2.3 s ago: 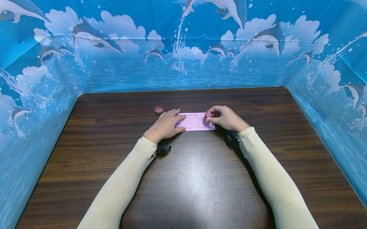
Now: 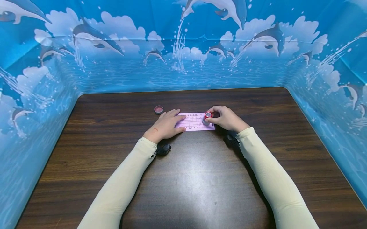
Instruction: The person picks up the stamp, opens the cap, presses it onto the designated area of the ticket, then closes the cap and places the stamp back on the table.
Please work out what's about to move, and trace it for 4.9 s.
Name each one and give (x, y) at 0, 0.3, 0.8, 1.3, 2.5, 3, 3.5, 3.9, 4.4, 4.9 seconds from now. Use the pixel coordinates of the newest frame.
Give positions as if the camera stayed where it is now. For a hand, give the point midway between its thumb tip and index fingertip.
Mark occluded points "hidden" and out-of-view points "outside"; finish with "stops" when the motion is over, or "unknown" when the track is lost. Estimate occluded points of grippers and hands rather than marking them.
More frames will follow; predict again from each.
red-handled stamp: (207, 118) (207, 118) (207, 117) (211, 107) (214, 104) stops
right hand: (202, 118) (202, 119) (202, 118) (208, 107) (214, 104) stops

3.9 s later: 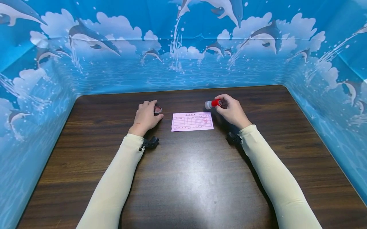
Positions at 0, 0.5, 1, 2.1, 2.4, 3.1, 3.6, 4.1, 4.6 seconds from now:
red-handled stamp: (213, 104) (213, 104) (213, 104) (208, 106) (208, 105) (201, 104) (199, 105) stops
round gray stamp cap: (158, 110) (157, 108) (160, 106) (172, 108) (174, 107) (178, 106) (181, 105) (183, 107) (184, 107)
left hand: (156, 108) (154, 109) (157, 106) (169, 109) (171, 108) (174, 106) (177, 107) (180, 108) (182, 108)
right hand: (212, 104) (212, 104) (212, 104) (208, 104) (208, 103) (203, 103) (200, 105) (198, 105) (197, 106)

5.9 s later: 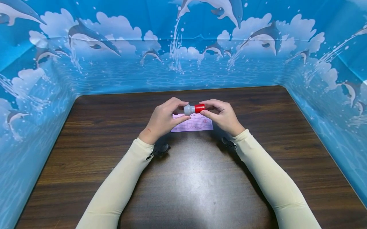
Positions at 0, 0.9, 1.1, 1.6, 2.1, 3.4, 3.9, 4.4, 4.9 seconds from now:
red-handled stamp: (197, 109) (205, 102) (210, 100) (223, 101) (229, 101) (236, 102) (237, 101) stops
round gray stamp cap: (187, 110) (198, 103) (203, 102) (219, 105) (226, 104) (233, 106) stops
left hand: (185, 111) (177, 106) (175, 108) (174, 118) (173, 122) stops
right hand: (196, 108) (205, 100) (210, 98) (221, 97) (227, 97) (233, 98) (235, 97) stops

